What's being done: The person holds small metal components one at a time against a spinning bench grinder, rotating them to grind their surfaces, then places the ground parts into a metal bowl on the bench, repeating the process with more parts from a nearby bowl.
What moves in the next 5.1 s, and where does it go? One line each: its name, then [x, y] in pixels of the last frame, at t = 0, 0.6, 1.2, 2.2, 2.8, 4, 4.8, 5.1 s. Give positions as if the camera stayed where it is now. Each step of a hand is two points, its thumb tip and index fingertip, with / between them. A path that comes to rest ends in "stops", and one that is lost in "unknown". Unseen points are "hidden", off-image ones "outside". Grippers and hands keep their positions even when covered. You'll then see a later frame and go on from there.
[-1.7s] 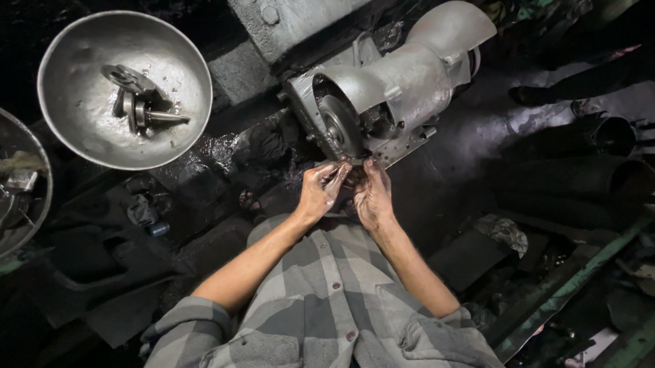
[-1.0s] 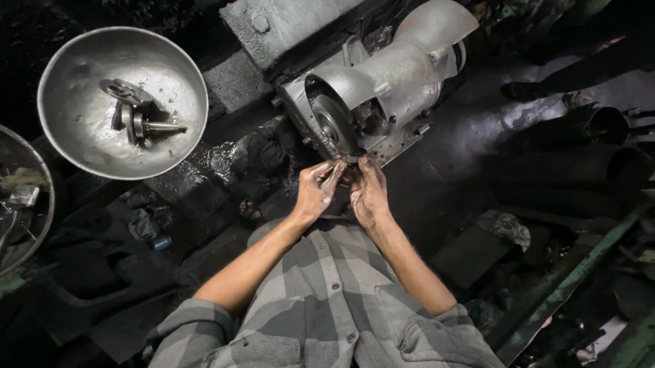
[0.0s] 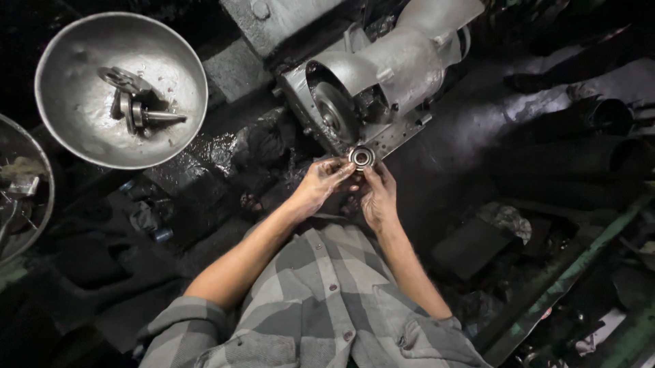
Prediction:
small steel ball bearing: [361, 157] [341, 143] [355, 152] [350, 145] [353, 151] [342, 158] [354, 165] [357, 150]
left hand: [350, 166]/[358, 164] [335, 150]/[341, 151] [346, 154]/[352, 157] [344, 150]/[350, 152] [348, 155]/[353, 158] [332, 170]/[337, 171] [341, 172]/[344, 171] [348, 153]/[355, 153]
right hand: [366, 166]/[364, 152] [345, 151]/[342, 149] [360, 158]/[362, 150] [354, 148]/[353, 142] [356, 157]/[356, 150] [346, 164]/[343, 156] [359, 163]/[354, 159] [361, 153]/[363, 143]

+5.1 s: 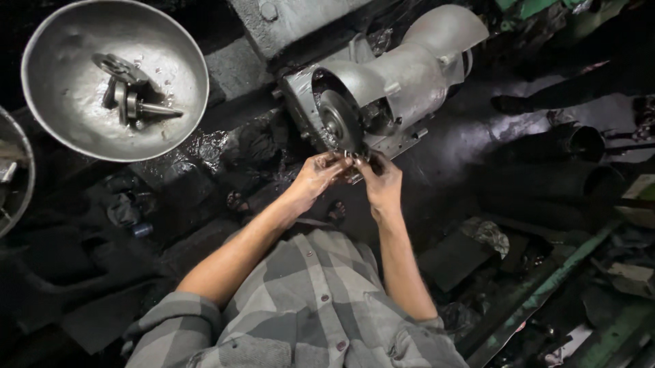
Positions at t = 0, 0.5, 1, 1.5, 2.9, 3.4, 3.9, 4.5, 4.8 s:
small steel ball bearing: [354, 158] [347, 178] [337, 150] [343, 161] [353, 161] [352, 158] [351, 157] [351, 157] [356, 163]
left hand: [346, 161]/[351, 162] [337, 175]/[341, 179] [328, 156]/[334, 160] [333, 162]/[341, 165] [344, 167]/[348, 162] [346, 164]/[348, 160] [345, 164]/[346, 157] [343, 164]/[345, 157] [348, 175]/[345, 170]
right hand: [358, 162]/[360, 152] [358, 176]/[352, 170] [339, 157]/[337, 155] [353, 167]/[349, 165] [368, 158]/[351, 155] [369, 152]/[352, 149] [367, 153]/[355, 151] [366, 155]/[348, 151] [372, 164]/[348, 163]

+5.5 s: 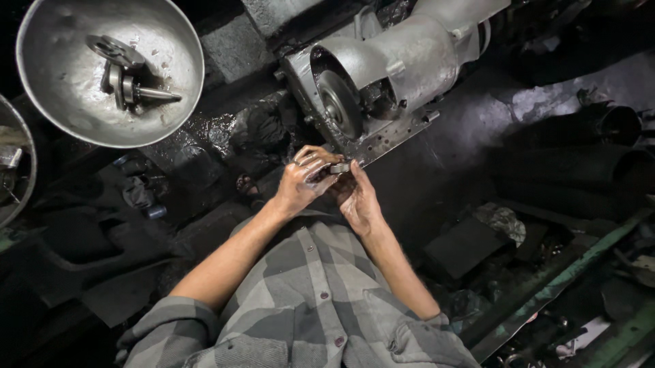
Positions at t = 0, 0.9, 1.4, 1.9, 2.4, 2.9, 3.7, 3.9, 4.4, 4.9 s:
small steel ball bearing: [341, 168] [336, 145] [338, 146] [338, 145] [339, 144] [336, 144] [341, 156] [342, 159] [346, 145] [345, 142]
left hand: [335, 180]/[337, 160] [337, 154]/[333, 140] [337, 156]/[333, 140] [337, 155]/[333, 138] [337, 156]/[332, 139] [334, 154]/[330, 138] [338, 160]/[333, 154] [335, 165]/[342, 162] [335, 147]/[345, 149] [333, 142]/[343, 146]
right hand: [356, 163]/[340, 161] [353, 147]/[346, 142] [353, 147]/[348, 142] [353, 147]/[346, 142] [353, 146]/[347, 140] [352, 145]/[345, 140] [352, 158]/[348, 154] [356, 162]/[351, 155] [354, 151]/[349, 147] [353, 149]/[347, 144]

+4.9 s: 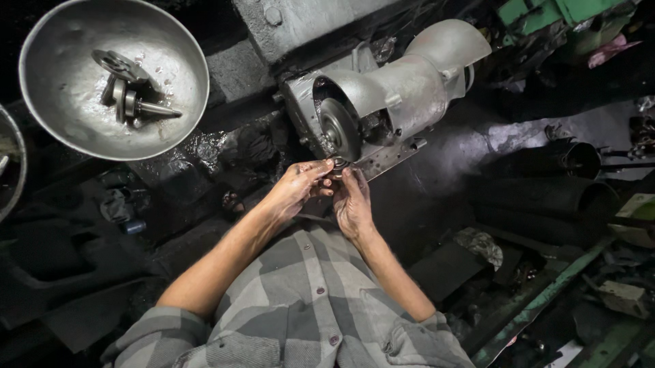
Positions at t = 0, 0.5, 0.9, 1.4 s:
small steel ball bearing: [340, 165] [339, 166] [353, 170] [352, 166]
left hand: [328, 164]/[338, 168] [329, 168]/[339, 173] [344, 179]/[350, 177] [342, 172]/[348, 170]
right hand: [347, 171]/[341, 166] [349, 173]/[342, 168] [368, 170]/[346, 166] [369, 166]/[349, 164]

